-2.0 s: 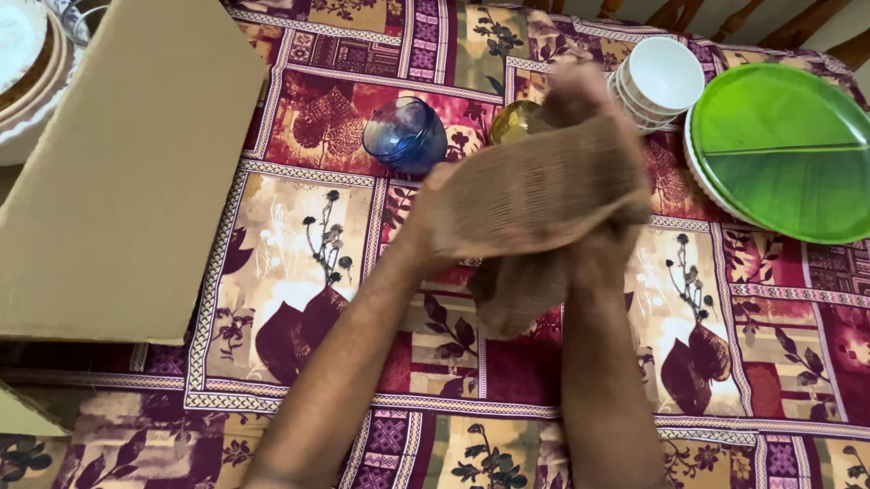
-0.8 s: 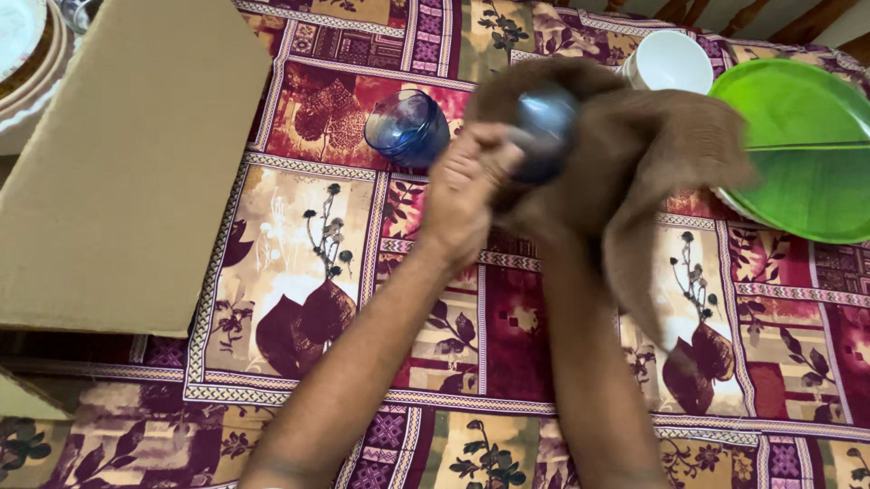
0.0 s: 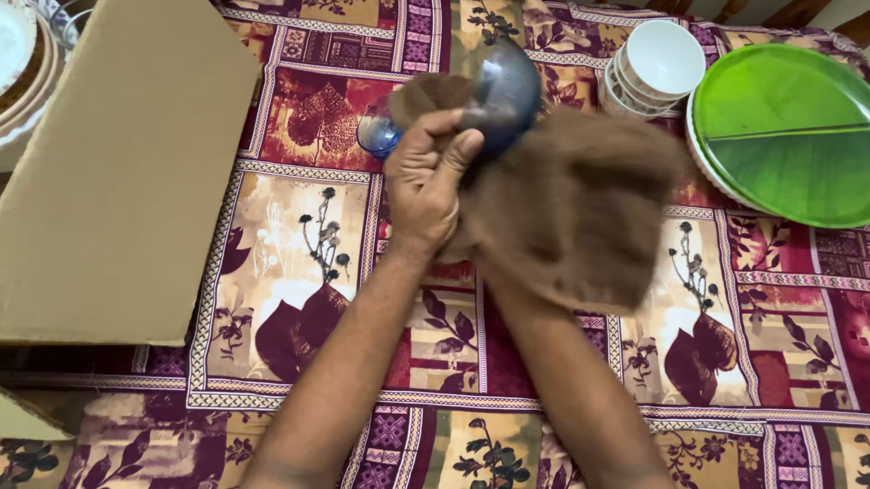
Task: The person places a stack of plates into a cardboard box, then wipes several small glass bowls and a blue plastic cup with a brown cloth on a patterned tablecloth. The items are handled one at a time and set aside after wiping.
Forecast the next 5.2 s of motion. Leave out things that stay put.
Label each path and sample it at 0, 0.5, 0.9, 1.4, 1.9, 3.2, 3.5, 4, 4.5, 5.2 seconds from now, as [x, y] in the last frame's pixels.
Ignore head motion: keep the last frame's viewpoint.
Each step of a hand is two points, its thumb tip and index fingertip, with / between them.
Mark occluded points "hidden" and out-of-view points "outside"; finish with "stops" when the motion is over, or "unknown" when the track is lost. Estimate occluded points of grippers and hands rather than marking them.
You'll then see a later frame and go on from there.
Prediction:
brown cloth: [578, 204] [624, 189] [544, 230] [596, 169] [536, 206] [564, 221] [587, 116] [440, 140] [510, 195] [466, 173]
blue glass bowl: [500, 98] [559, 154] [468, 139] [488, 137] [451, 131] [429, 137] [463, 149] [442, 142] [418, 134] [449, 124]
blue glass bowl: hidden hidden hidden hidden hidden [519, 234] [478, 272] stops
left hand: [480, 146]/[478, 125] [527, 187]/[537, 183] [426, 115]/[464, 123] [450, 107]/[475, 93] [413, 109]/[482, 129] [362, 94]/[430, 104] [413, 109]/[466, 115] [422, 136]/[437, 114] [378, 92]/[427, 94] [457, 128]/[457, 95]
right hand: [551, 143]/[549, 103] [604, 116]/[602, 89] [487, 197]/[507, 152] [521, 153]/[586, 110] [474, 194]/[496, 152] [582, 222]/[578, 191] [597, 136]/[614, 91] [463, 173]/[461, 131] [585, 148]/[563, 130] [464, 201]/[479, 138]

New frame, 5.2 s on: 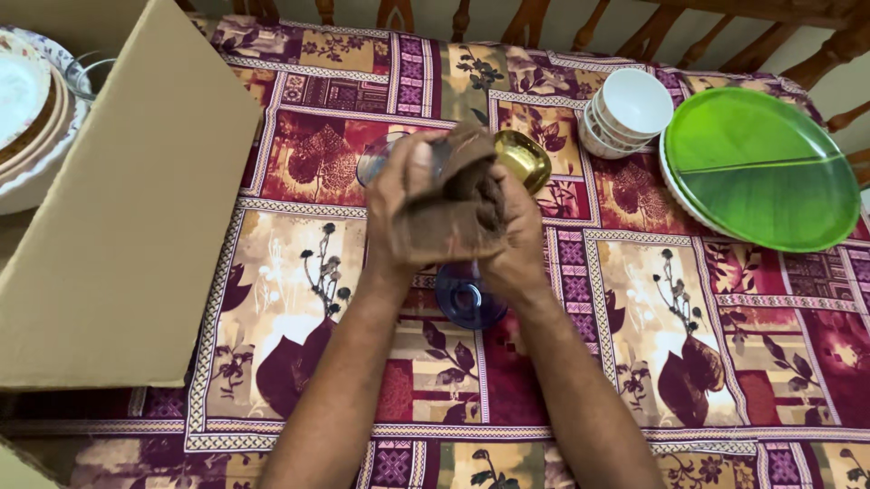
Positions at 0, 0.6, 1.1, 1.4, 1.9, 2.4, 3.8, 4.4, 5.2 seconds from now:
brown cloth: [453, 204] [464, 146] [503, 177] [460, 176] [421, 203] [503, 187] [554, 150] [650, 155] [643, 152]
blue glass bowl: [435, 160] [433, 180] [433, 177] [435, 162] [427, 168] [420, 172] [533, 197] [479, 237] [459, 213]
blue glass bowl: [470, 295] [470, 295] [470, 295] [470, 295] [470, 295] [470, 295] [470, 295] [470, 295] [457, 221]
left hand: [443, 164]/[442, 134] [402, 146]/[433, 131] [455, 183]/[439, 130] [413, 157]/[426, 117] [386, 139]/[425, 127] [361, 147]/[410, 116] [530, 239]/[538, 220] [474, 278]/[463, 273] [462, 247]/[462, 253]
right hand: [451, 229]/[463, 172] [448, 206]/[447, 181] [551, 173]/[510, 151] [447, 224]/[443, 182] [451, 241]/[451, 165] [535, 180]/[512, 145] [598, 149]/[557, 131] [675, 124]/[700, 98] [660, 124]/[676, 106]

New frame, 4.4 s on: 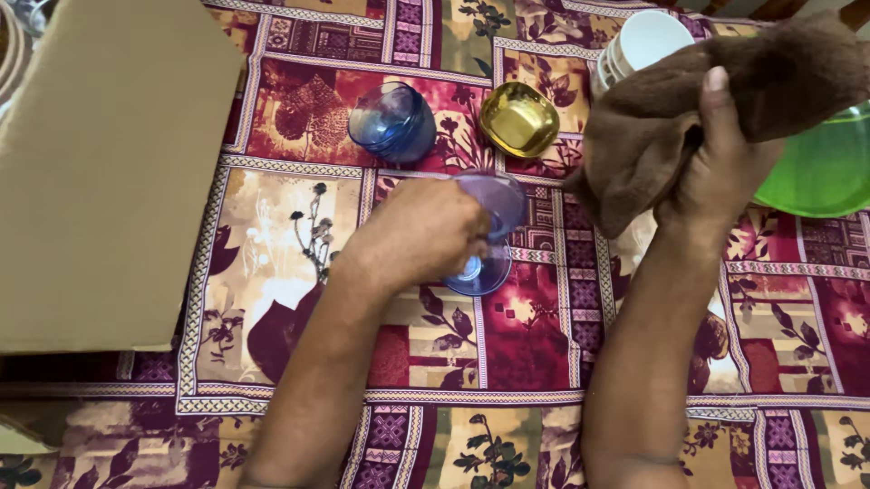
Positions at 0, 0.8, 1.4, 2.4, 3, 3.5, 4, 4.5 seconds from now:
brown cloth: [680, 115] [671, 112] [664, 106] [514, 123] [545, 105] [582, 96] [493, 148] [558, 165]
blue glass bowl: [487, 206] [467, 179] stops
blue glass bowl: [476, 266] [463, 188] [469, 192] hidden hidden hidden hidden hidden
blue glass bowl: [390, 120] [390, 120] [395, 118] hidden [540, 143] [490, 132] [448, 123] [513, 131]
left hand: [480, 249]/[468, 244] [468, 216]/[467, 222] [411, 142]/[404, 133] [488, 157]/[487, 139] [506, 163]/[515, 146] [522, 178]/[532, 168] [375, 104]/[431, 105] [507, 140]/[466, 93]
right hand: [714, 79]/[743, 48] [694, 79]/[713, 58] [673, 79]/[691, 60] [531, 157]/[553, 76] [594, 108]/[542, 95] [605, 121]/[596, 91] [471, 157]/[510, 88] [592, 116]/[567, 96]

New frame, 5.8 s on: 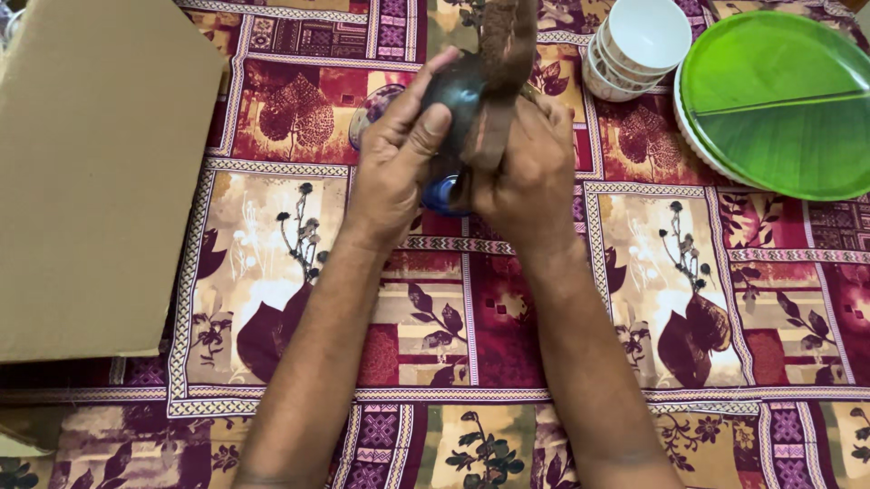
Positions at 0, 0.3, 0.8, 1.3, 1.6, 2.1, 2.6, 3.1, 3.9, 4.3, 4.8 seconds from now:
brown cloth: [500, 82] [556, 223] [501, 188] [510, 197] [547, 145] [486, 126] [528, 213] [539, 179] [474, 119] [537, 162] [496, 152]
blue glass bowl: [459, 106] [518, 145] [502, 117] [499, 126] [472, 114] [442, 100] [504, 133] [495, 127] [444, 86] [549, 114] [477, 98]
left hand: [438, 118]/[449, 66] [504, 208]/[492, 117] [511, 188]/[490, 99] [503, 199]/[488, 116] [433, 144]/[445, 71] [436, 124]/[427, 52] [501, 206]/[474, 82] [495, 200]/[482, 113] [481, 149]/[466, 99] [530, 193]/[555, 168] [420, 122]/[484, 143]
right hand: [473, 140]/[470, 117] [525, 154]/[507, 120] [542, 110]/[509, 79] [523, 141]/[517, 69] [524, 182]/[530, 133] [456, 176]/[448, 126] [570, 130]/[541, 79] [519, 179]/[533, 93] [523, 157]/[519, 88] [576, 116]/[564, 80] [489, 153]/[508, 90]

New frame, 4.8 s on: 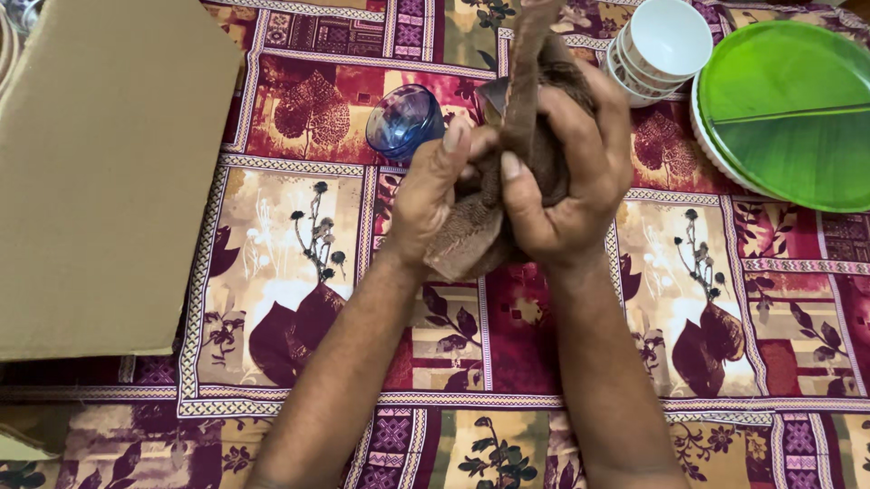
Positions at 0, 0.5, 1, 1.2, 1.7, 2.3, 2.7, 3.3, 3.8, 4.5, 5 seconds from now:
brown cloth: [517, 156] [546, 202] [489, 148] [533, 165] [479, 175] [536, 148] [684, 127] [617, 144] [609, 147] stops
blue glass bowl: [498, 102] [514, 136] [510, 74] [534, 132] [507, 72] [504, 102] [487, 158] [482, 171] [470, 176] [455, 147] [455, 147]
blue glass bowl: [404, 121] [404, 121] [404, 121] [404, 121] [404, 121] [404, 121] [404, 121] [404, 121] [404, 121] [404, 121] [400, 102]
left hand: [440, 124]/[503, 147] [503, 161]/[534, 157] [505, 160]/[500, 114] [518, 214]/[526, 172] [463, 152]/[476, 138] [489, 158]/[491, 167] [454, 186]/[462, 200] [481, 215]/[463, 186] [456, 224]/[461, 202] [441, 128]/[430, 85] [405, 140]/[398, 107]
right hand: [509, 157]/[531, 95] [576, 100]/[549, 103] [487, 146]/[532, 94] [566, 125]/[563, 69] [534, 123]/[516, 95] [565, 93]/[578, 88] [779, 65]/[783, 57] [632, 87]/[639, 66] [623, 91]/[635, 74] [620, 94]/[627, 82] [618, 97]/[628, 81]

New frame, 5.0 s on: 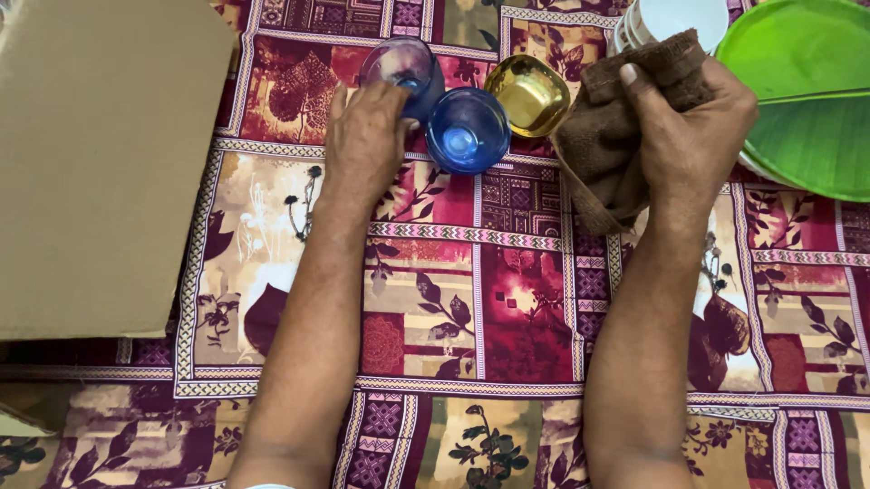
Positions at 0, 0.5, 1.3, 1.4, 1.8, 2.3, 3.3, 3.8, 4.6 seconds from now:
brown cloth: [618, 129] [612, 132] [506, 94] [575, 85] [446, 137] [513, 123] [522, 126] [522, 149] [458, 131]
blue glass bowl: [401, 76] [332, 97] [376, 60] [385, 52] [446, 1] [521, 28] [492, 60] [468, 119] hidden
blue glass bowl: [405, 87] [333, 105] [320, 103] stops
left hand: [411, 122]/[404, 88] [367, 137]/[350, 115] [503, 141]/[500, 119] [523, 181]/[536, 168] [447, 118]/[472, 80] [505, 137]/[519, 114] [502, 138]/[498, 144] [490, 154]/[495, 72] [400, 100]/[441, 69]
right hand: [633, 73]/[644, 55] [627, 80]/[636, 65] [503, 145]/[548, 63] [601, 109]/[608, 61] [505, 138]/[522, 84] [575, 122]/[592, 56] [518, 105]/[514, 86] [492, 132]/[489, 107] [495, 136]/[516, 43]

